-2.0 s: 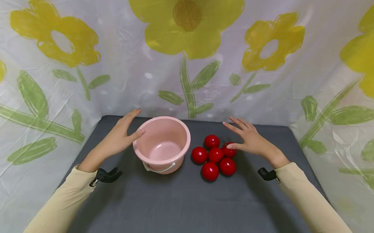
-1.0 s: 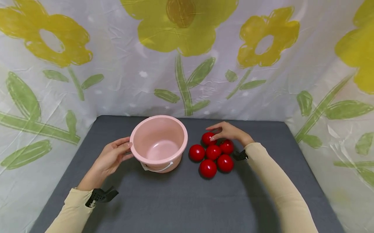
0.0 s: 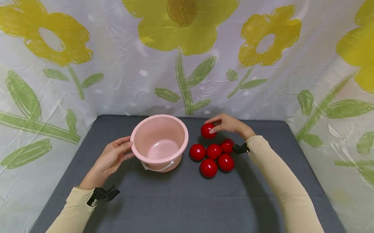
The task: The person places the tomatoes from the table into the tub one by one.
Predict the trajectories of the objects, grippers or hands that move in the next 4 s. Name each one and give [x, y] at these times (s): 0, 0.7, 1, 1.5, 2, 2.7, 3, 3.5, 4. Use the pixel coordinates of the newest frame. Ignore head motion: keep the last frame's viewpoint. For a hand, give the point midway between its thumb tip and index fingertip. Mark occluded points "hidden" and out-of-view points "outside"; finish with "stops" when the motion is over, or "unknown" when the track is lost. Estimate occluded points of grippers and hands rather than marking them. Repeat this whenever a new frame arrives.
red tomato: [209, 131] [193, 115] [180, 114] [162, 123] [153, 131] [153, 141] [153, 143] [160, 147] [160, 147]
right hand: [204, 128] [190, 111] [176, 111] [156, 118] [145, 126] [145, 135] [145, 138] [145, 137] [148, 131]

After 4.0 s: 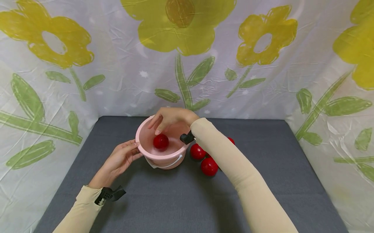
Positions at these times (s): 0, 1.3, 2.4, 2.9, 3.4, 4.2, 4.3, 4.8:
red tomato: [231, 140] [231, 140] [227, 145] [228, 146] [228, 143] [219, 116] [215, 115] [202, 109]
right hand: [149, 130] [216, 123] [223, 140] [224, 141] [225, 138] [215, 112] [212, 110] [199, 105]

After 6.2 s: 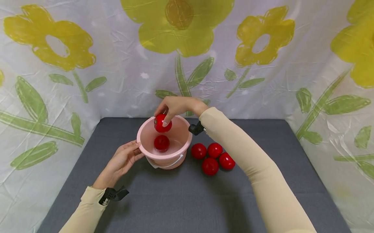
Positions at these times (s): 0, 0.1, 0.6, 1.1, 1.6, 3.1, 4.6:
red tomato: [162, 123] [161, 126] [158, 137] [156, 145] [166, 153] stops
right hand: [155, 120] [154, 123] [151, 136] [149, 139] [151, 135] [194, 117] [194, 147]

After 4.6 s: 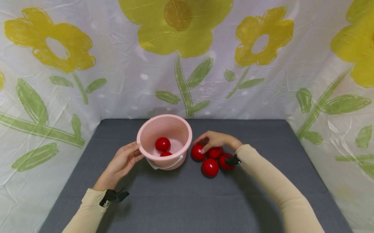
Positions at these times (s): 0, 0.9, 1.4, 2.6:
red tomato: [198, 152] [199, 150] [202, 135] [188, 117]
right hand: [194, 148] [192, 146] [195, 132] [182, 113]

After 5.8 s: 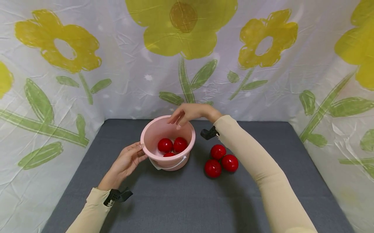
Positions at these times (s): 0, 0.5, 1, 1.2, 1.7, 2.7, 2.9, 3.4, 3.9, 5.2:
red tomato: [218, 152] [218, 152] [218, 152] [218, 152] [218, 152] [218, 141] [218, 135] [209, 124] [193, 119] [163, 131]
right hand: [170, 124] [193, 122] [208, 135] [210, 140] [212, 148] [214, 138] [213, 131] [204, 120] [188, 115] [157, 126]

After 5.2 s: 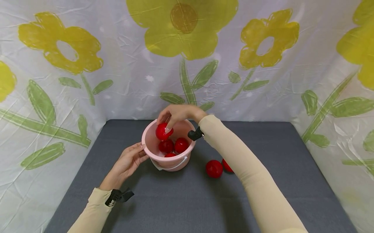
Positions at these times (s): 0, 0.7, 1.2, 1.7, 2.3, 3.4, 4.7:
red tomato: [164, 131] [161, 151] stops
red tomato: [227, 166] [227, 166] [227, 166] [227, 166] [227, 166] [228, 163] [228, 137]
right hand: [158, 127] [156, 132] [162, 122] [182, 117] [211, 136] [223, 161] [223, 136]

